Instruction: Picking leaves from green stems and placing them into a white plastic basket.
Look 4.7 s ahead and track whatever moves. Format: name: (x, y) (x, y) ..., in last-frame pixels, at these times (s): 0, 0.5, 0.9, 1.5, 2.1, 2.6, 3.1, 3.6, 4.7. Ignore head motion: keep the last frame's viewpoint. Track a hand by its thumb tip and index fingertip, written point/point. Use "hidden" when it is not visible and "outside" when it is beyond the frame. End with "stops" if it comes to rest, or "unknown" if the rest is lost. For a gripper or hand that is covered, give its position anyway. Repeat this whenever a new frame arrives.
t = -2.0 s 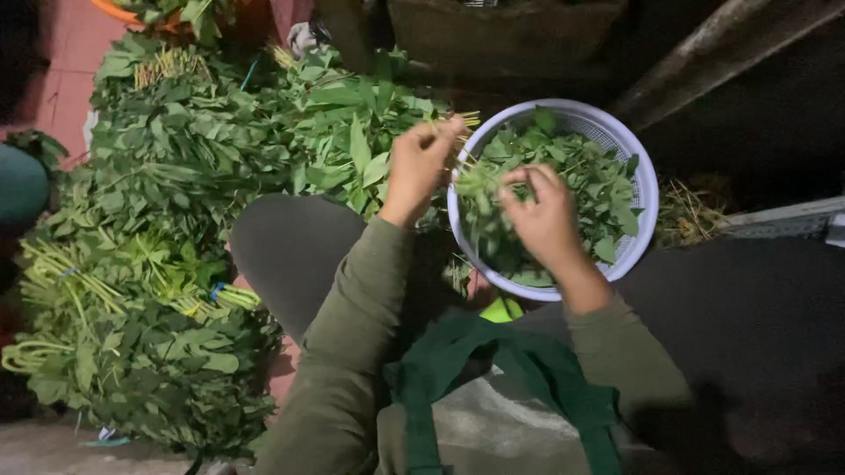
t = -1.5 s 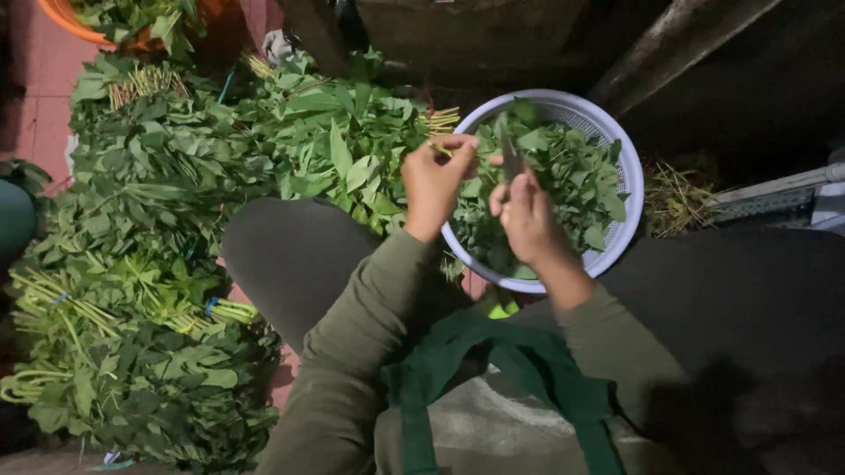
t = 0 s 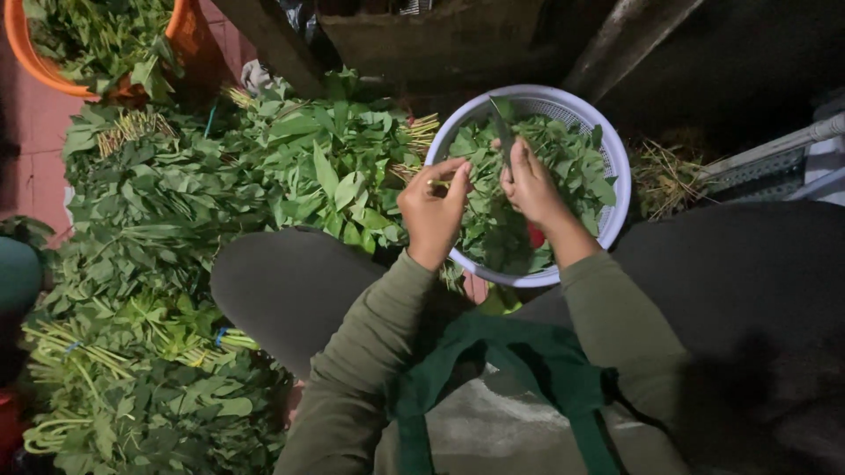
red-handled knife: (512, 161) (515, 154) (526, 167) (501, 188) (538, 174) (492, 205) (533, 188) (621, 139) (555, 151)
green leafy stem: (467, 177) (473, 176) (458, 167) (443, 156) (447, 157) (451, 156) (513, 188) (634, 116) hidden
left hand: (464, 166)/(462, 159) (466, 170)/(463, 162) (453, 160)/(451, 152) (431, 153)/(429, 145) (436, 160)/(434, 148) (438, 170)/(434, 160) (505, 208)/(506, 183) (359, 216)/(361, 197) (342, 177)/(346, 164)
right hand: (521, 145)/(496, 148) (518, 146)/(507, 151) (545, 131)/(513, 133) (516, 153)/(477, 163) (546, 140)/(519, 150) (496, 178)/(478, 199) (520, 167)/(506, 171) (627, 102)/(658, 84) (533, 147)/(543, 122)

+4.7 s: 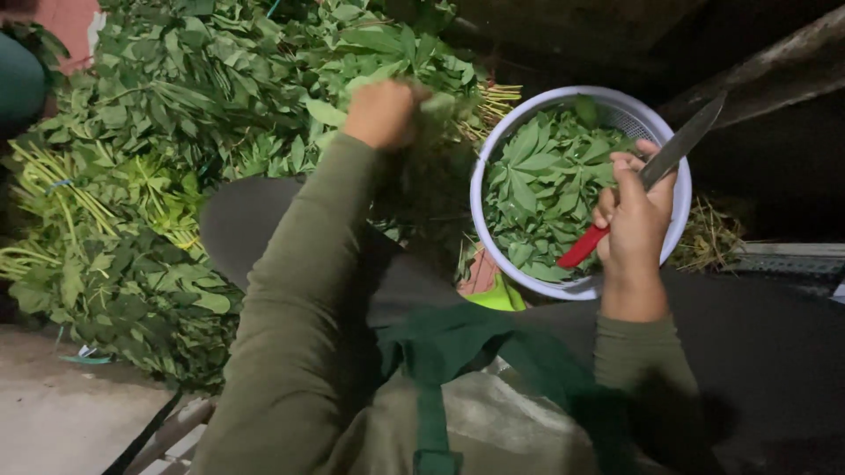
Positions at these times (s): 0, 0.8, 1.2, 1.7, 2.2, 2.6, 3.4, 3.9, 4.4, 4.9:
red-handled knife: (644, 179) (619, 189) (616, 188) (619, 192) (611, 190) (640, 188) (583, 196) (578, 187) (586, 185) (651, 194)
green leafy stem: hidden (420, 99) (400, 21) (373, 30) (519, 117) (577, 153) (577, 167) (562, 180) (568, 182) (550, 158)
left hand: (407, 121)/(415, 109) (428, 79)/(427, 63) (426, 19)/(403, 7) outside (511, 100)/(523, 85) (569, 139)/(582, 131) (568, 165)/(565, 160) (556, 173)/(549, 174) (564, 177)/(560, 174) (541, 160)/(535, 163)
right hand: (624, 166)/(645, 145) (594, 172)/(605, 161) (592, 171)/(602, 160) (597, 176)/(604, 164) (590, 179)/(589, 156) (609, 177)/(617, 163) (591, 189)/(586, 162) (573, 182)/(591, 167) (584, 179)/(599, 175) (700, 168)/(660, 180)

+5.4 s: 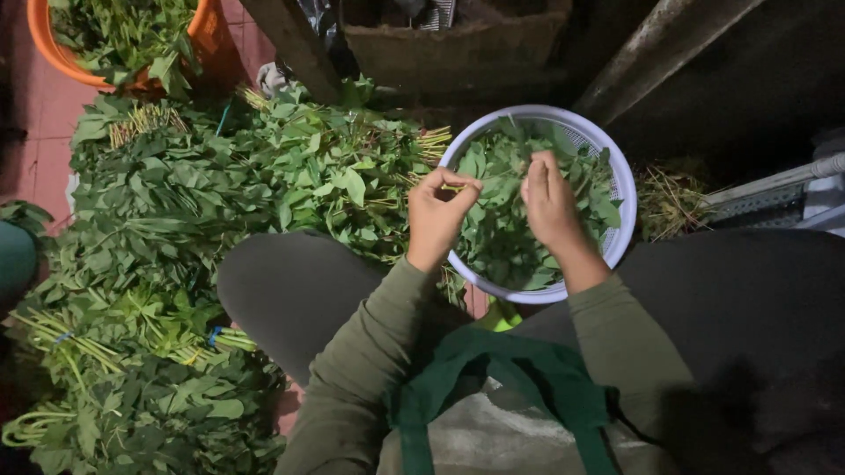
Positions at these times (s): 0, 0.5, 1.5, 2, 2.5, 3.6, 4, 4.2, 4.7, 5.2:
red-handled knife: (532, 178) (520, 188) (507, 203) (514, 212) (501, 217) (577, 172) (525, 206) (528, 202) (516, 195) (509, 198)
green leafy stem: (486, 179) (477, 175) (452, 158) (498, 209) (453, 160) (445, 190) (490, 197) (491, 193) (495, 200) (481, 192)
left hand: (476, 184)/(470, 187) (469, 180)/(466, 180) (447, 163)/(453, 152) (492, 214)/(505, 197) (447, 175)/(450, 162) (465, 196)/(460, 176) (498, 203)/(491, 188) (489, 197)/(489, 194) (493, 202)/(496, 197) (488, 201)/(481, 187)
right hand: (535, 163)/(520, 167) (532, 171)/(503, 173) (515, 173)/(501, 187) (497, 194)/(503, 201) (519, 182)/(486, 182) (567, 178)/(574, 171) (516, 181)/(509, 184) (512, 177)/(505, 180) (519, 174)/(503, 183) (498, 179)/(495, 169)

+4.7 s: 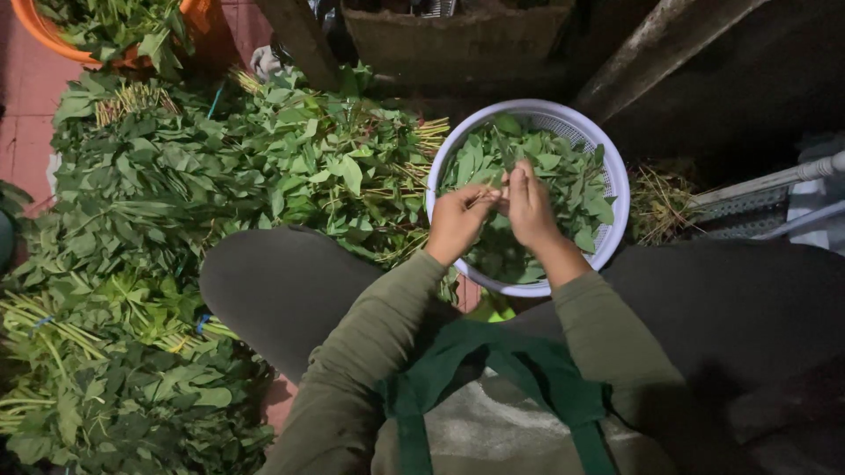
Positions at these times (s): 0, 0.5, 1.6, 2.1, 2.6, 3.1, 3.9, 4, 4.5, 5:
red-handled knife: (515, 191) (508, 194) (550, 181) (535, 168) (523, 184) (583, 172) (478, 220) (487, 213) (548, 179) (520, 189)
leafy stem with reddish stalks: hidden hidden (352, 141) (417, 141) (474, 159) (465, 165) (427, 160) (429, 162) (451, 168) (452, 161)
left hand: (493, 197)/(495, 193) (487, 196)/(480, 183) (354, 138)/(352, 134) (371, 127)/(376, 117) (464, 161)/(477, 149) (458, 149)/(472, 148) (385, 137)/(401, 120) (391, 137)/(409, 122) (432, 147)/(461, 143) (420, 140)/(445, 127)
right hand: (520, 170)/(503, 179) (499, 175)/(496, 165) (505, 178)/(525, 146) (511, 164)/(509, 150) (533, 161)/(505, 167) (599, 134)/(578, 139) (494, 184)/(458, 183) (505, 179)/(469, 191) (555, 150)/(538, 163) (531, 166)/(502, 176)

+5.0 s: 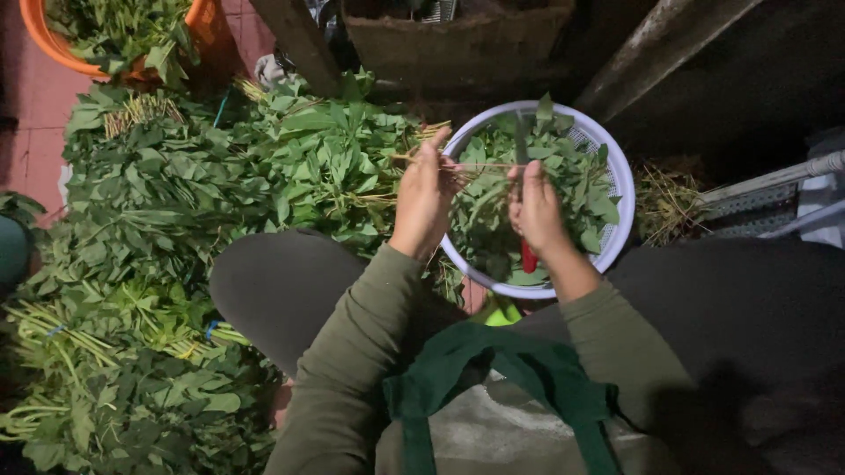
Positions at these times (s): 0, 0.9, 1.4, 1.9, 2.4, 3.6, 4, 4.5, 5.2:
red-handled knife: (524, 191) (546, 165) (561, 167) (497, 197) (543, 192) (483, 229) (485, 224) (502, 209) (670, 178)
leafy stem with reddish stalks: (456, 165) (481, 177) (443, 158) (473, 171) (472, 185) (448, 154) (449, 167) (474, 185) (709, 149)
left hand: (424, 145)/(448, 131) (475, 170)/(491, 172) (434, 152)/(450, 150) (460, 169)/(478, 172) (468, 177)/(483, 173) (425, 155)/(447, 146) (422, 160)/(445, 161) (462, 166)/(478, 157) (379, 187)/(378, 190)
right hand: (535, 168)/(506, 179) (551, 149)/(546, 157) (581, 153)/(554, 144) (490, 188)/(492, 171) (543, 159)/(547, 158) (491, 187)/(474, 228) (494, 181)/(469, 202) (487, 190)/(473, 190) (681, 130)/(758, 137)

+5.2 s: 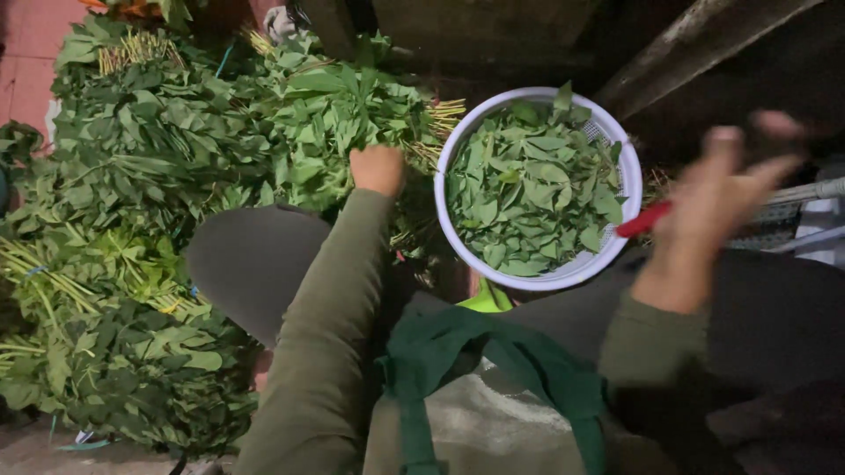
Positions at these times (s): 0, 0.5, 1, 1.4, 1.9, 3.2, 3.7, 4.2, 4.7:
red-handled knife: (700, 185) (589, 157) (571, 153) (576, 158) (573, 156) (563, 174) (572, 174) (596, 168) (525, 197)
green leafy stem: hidden hidden hidden hidden (405, 137) (470, 124) (489, 150) (475, 153) (478, 162)
left hand: (393, 164)/(391, 167) (426, 175)/(424, 177) (396, 127)/(398, 122) (420, 159)/(431, 146) (399, 137)/(409, 128) (406, 122)/(428, 109) (457, 150)/(479, 141) (435, 137)/(459, 136) (448, 141)/(468, 150)
right hand: (720, 135)/(799, 150) (565, 155)/(574, 139) (554, 158)/(561, 143) (562, 156)/(568, 145) (556, 160)/(562, 147) (597, 153)/(558, 123) (607, 148)/(564, 157) (639, 131)/(582, 129) (536, 167)/(503, 187)

